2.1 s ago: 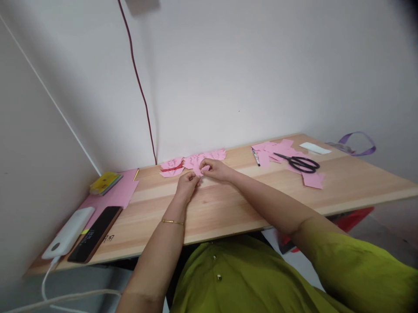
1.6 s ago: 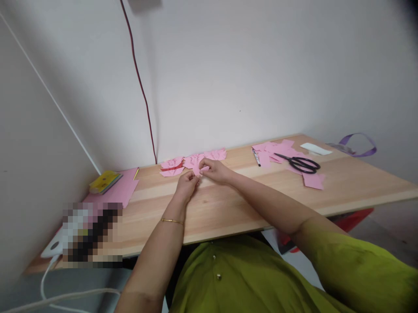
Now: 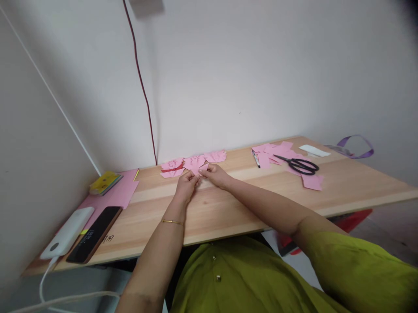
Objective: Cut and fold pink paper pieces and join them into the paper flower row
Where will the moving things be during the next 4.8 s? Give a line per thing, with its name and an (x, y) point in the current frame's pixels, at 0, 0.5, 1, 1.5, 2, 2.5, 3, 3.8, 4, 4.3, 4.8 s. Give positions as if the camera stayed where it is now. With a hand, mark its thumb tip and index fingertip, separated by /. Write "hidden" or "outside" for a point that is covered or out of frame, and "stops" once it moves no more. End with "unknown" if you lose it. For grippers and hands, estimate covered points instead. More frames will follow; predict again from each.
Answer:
folded pink paper petal piece: (197, 167) (196, 167) (196, 167) (197, 167) (196, 167) (196, 167) (197, 167) (196, 167) (196, 166) (199, 169) (204, 175)

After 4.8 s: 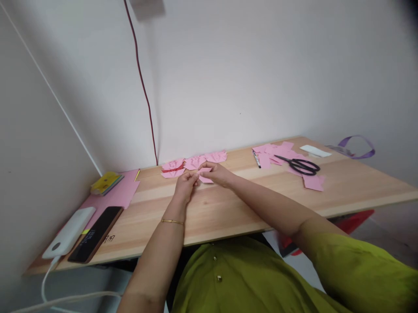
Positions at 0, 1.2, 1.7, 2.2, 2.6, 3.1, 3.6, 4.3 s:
folded pink paper petal piece: (204, 175) (202, 178) (203, 176) (204, 176) (205, 174) (198, 167) stops

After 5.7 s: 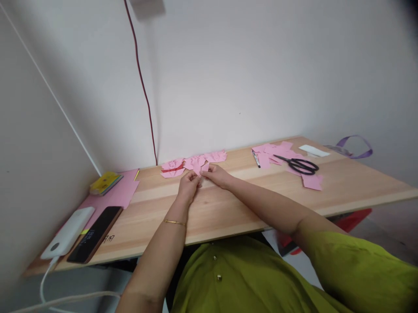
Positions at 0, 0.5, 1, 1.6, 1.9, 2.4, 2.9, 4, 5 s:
right hand: (200, 173)/(202, 174) (198, 178)/(197, 174) (198, 178)/(197, 176) (199, 178)/(198, 179) (198, 177)/(200, 179) (198, 178)/(201, 180) (198, 178)/(200, 180) (198, 179)/(198, 181) (198, 179)/(196, 181)

